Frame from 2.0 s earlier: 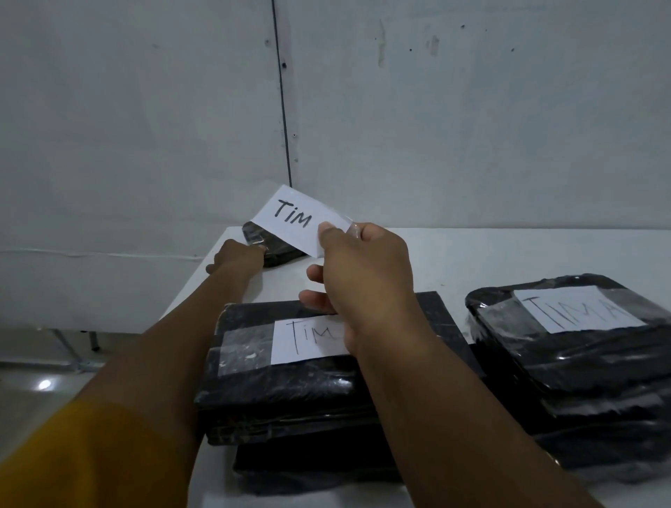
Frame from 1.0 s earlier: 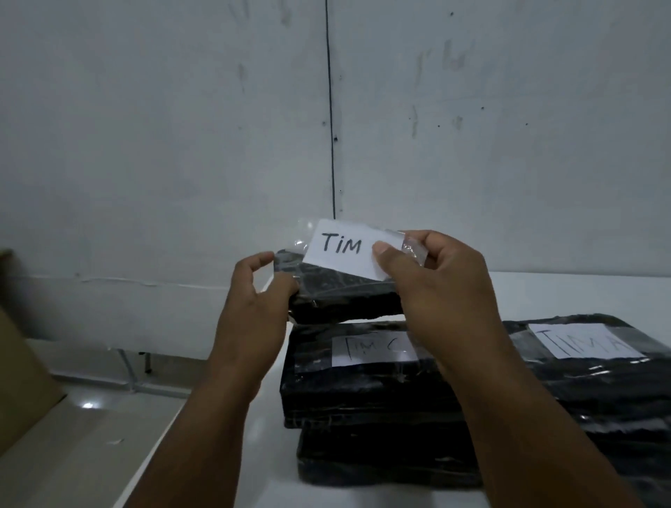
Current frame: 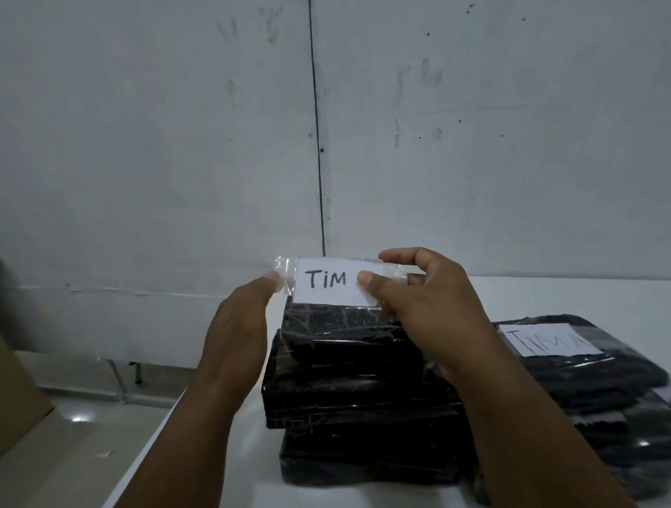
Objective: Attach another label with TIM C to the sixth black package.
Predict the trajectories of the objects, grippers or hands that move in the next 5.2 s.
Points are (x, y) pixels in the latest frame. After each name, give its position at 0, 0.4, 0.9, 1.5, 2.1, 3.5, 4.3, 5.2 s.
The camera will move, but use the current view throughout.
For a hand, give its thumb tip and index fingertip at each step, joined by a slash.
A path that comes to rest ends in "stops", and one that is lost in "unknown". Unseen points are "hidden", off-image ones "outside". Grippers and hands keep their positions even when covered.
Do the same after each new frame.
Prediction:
white paper label TIM C with tape: (340, 281) (343, 279) (348, 291) (360, 306) (359, 315) (359, 317) (359, 318) (420, 264)
small rounded black package: (346, 327) (346, 327) (346, 327) (346, 327) (346, 327) (346, 327) (362, 327) (424, 273)
long black package labeled TIM C: (356, 388) (356, 388) (356, 388) (356, 388) (356, 388) (356, 388) (356, 388) (342, 352)
left hand: (266, 270)/(297, 272) (286, 269)/(294, 293) (297, 283)/(297, 306) (308, 305)/(302, 321) (312, 312)/(296, 337) (292, 326)/(321, 311) (289, 322)/(292, 299) (331, 420)/(273, 318)
right hand: (363, 272)/(379, 255) (370, 267)/(381, 266) (391, 265)/(396, 281) (395, 283)/(404, 295) (392, 297)/(406, 293) (352, 334)/(375, 297) (363, 328)/(399, 291) (420, 279)/(507, 256)

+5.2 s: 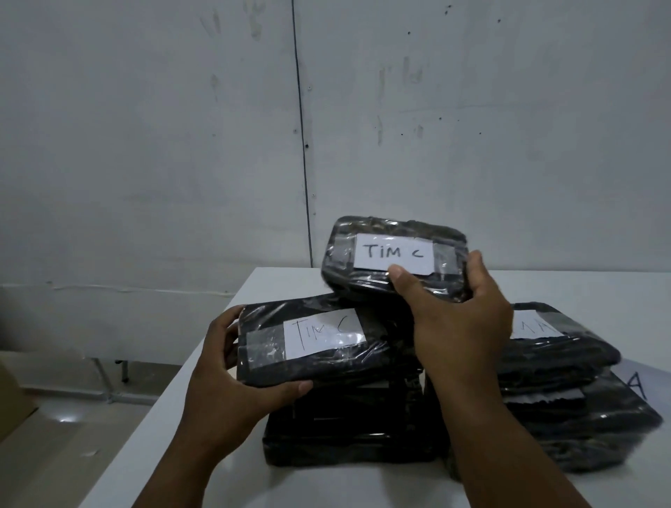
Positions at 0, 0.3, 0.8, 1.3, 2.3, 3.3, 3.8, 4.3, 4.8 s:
white paper label TIM C with tape: (394, 255) (403, 232) (398, 222) (632, 153) outside outside outside outside outside
small rounded black package: (395, 261) (404, 239) (394, 233) (575, 171) outside outside outside outside outside
long black package labeled TIM C: (323, 340) (310, 317) (344, 298) (521, 246) outside outside outside outside outside
left hand: (309, 402)/(255, 307) (296, 381)/(236, 291) (336, 346)/(267, 247) (475, 294)/(386, 175) outside outside outside outside outside
right hand: (392, 268)/(476, 246) (405, 252)/(488, 228) (397, 245)/(465, 197) (576, 189)/(666, 137) outside outside outside outside outside

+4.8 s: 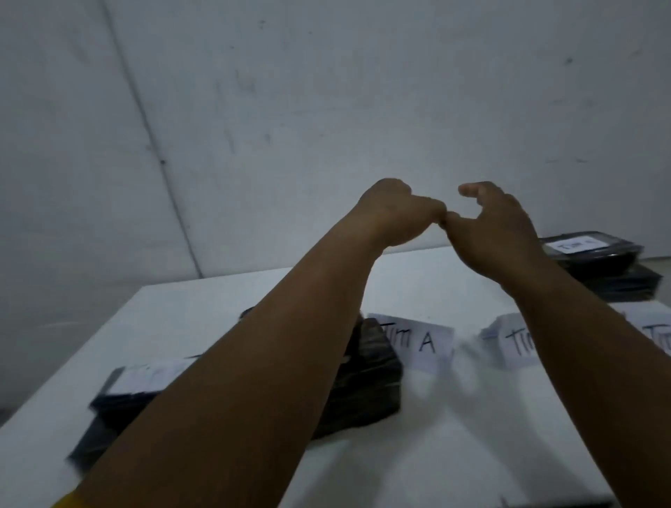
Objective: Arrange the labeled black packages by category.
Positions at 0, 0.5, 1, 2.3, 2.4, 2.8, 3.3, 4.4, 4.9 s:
stack of black packages labeled TIM B: (166, 410) (166, 410) (166, 410) (138, 415) (139, 415) (122, 398) (69, 310) (476, 233) (473, 274)
left hand: (444, 207)/(409, 191) (122, 298)/(125, 262) (98, 479)/(90, 355) (68, 396)/(89, 413) (74, 399)/(89, 414) (40, 401)/(51, 378) outside (469, 203)/(464, 207) (459, 250)/(458, 256)
right hand: (440, 207)/(462, 182) (187, 283)/(211, 248) (158, 378)/(190, 324) (136, 390)/(186, 353) (136, 391)/(194, 355) (120, 392)/(167, 355) (54, 319)/(156, 266) (513, 207)/(513, 220) (503, 242)/(508, 246)

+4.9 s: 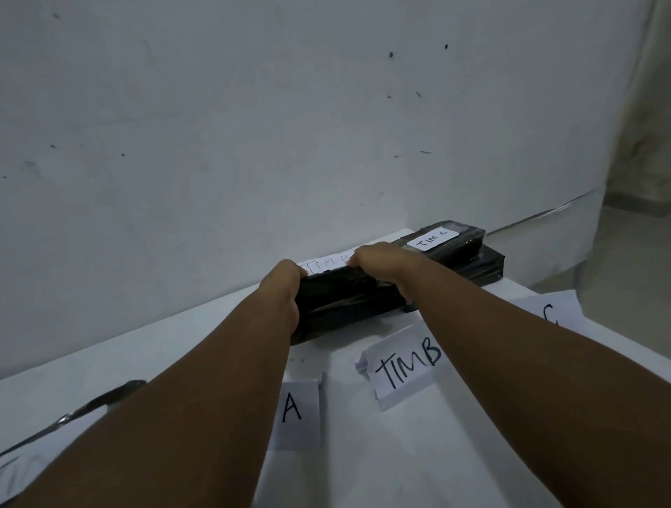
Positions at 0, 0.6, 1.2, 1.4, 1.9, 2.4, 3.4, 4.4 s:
stack of black packages labeled TIM A: (58, 440) (58, 440) (58, 440) (58, 440) outside outside (173, 327) (164, 355)
folded paper sign Tim A: (294, 414) (294, 414) (294, 414) (294, 414) (294, 414) (294, 414) (294, 414) (264, 412)
left hand: (311, 278)/(314, 283) (307, 269)/(308, 281) outside/(11, 304) outside outside outside (91, 296)/(117, 330) (189, 432)/(173, 416)
right hand: (356, 259)/(363, 261) (356, 274)/(368, 268) (99, 357)/(156, 326) (54, 443)/(156, 393) (53, 486)/(134, 463) outside (177, 286)/(220, 292) (261, 425)/(297, 379)

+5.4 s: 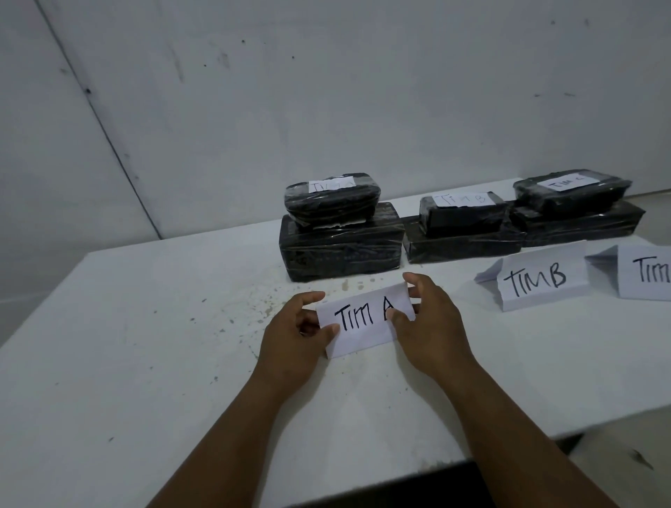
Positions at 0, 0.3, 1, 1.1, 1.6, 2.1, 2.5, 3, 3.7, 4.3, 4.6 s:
stack of black packages labeled TIM A: (339, 227) (339, 227) (336, 222) (334, 221) (323, 207) (319, 201) stops
left hand: (334, 325)/(322, 297) (334, 313)/(315, 295) (325, 258)/(294, 191) (320, 253)/(297, 190) (308, 233)/(292, 181) (306, 224)/(291, 176) (306, 224)/(288, 171) (320, 237)/(309, 246) (325, 323)/(314, 298) (385, 242)/(363, 202) (441, 249)/(432, 179)
right hand: (392, 306)/(409, 271) (388, 296)/(412, 266) (375, 250)/(375, 161) (377, 242)/(367, 171) (366, 219)/(352, 169) (362, 209)/(349, 163) (360, 209)/(347, 160) (371, 230)/(379, 203) (377, 296)/(383, 277) (436, 225)/(453, 192) (470, 235)/(485, 184)

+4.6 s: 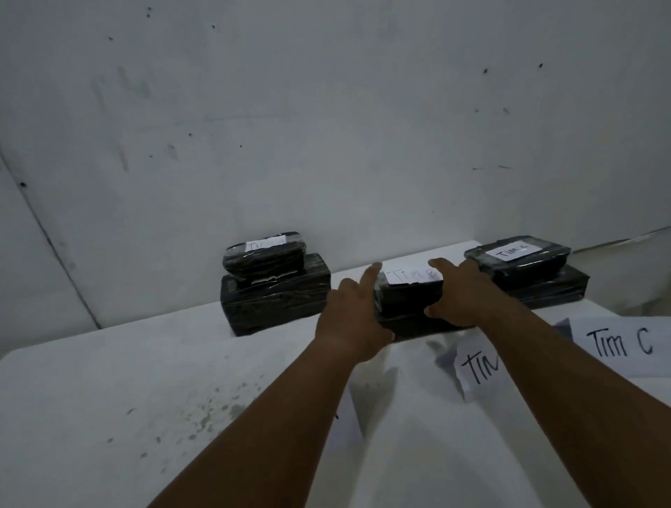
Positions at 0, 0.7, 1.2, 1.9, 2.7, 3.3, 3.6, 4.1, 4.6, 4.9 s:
small rounded black package: (517, 261) (517, 261) (517, 261) (517, 261) (517, 261) (517, 261) (517, 261) (517, 261) (514, 258) (503, 257)
long black package labeled TIM C: (533, 291) (533, 291) (533, 291) (533, 291) (533, 291) (533, 291) (533, 291) (533, 291) (524, 292) (509, 293)
stack of black packages labeled TIM B: (411, 302) (404, 292) (386, 275) stops
folded paper sign TIM B: (488, 364) (488, 364) (488, 364) (488, 364) (484, 370) (450, 374) (447, 378) (460, 378) stops
left hand: (392, 334)/(377, 261) (388, 320)/(381, 274) (368, 297)/(361, 257) (369, 292)/(360, 237) (464, 366)/(440, 330) (435, 376)/(421, 351) (431, 375)/(419, 354) (470, 329)/(441, 293) (526, 303)/(531, 251) (501, 293)/(513, 256)
right hand: (423, 316)/(432, 260) (440, 308)/(419, 261) (417, 286)/(397, 247) (422, 275)/(412, 230) (489, 323)/(499, 304) (460, 335)/(463, 313) (457, 335)/(460, 313) (493, 294)/(498, 273) (531, 251)/(556, 250) (520, 253)/(541, 241)

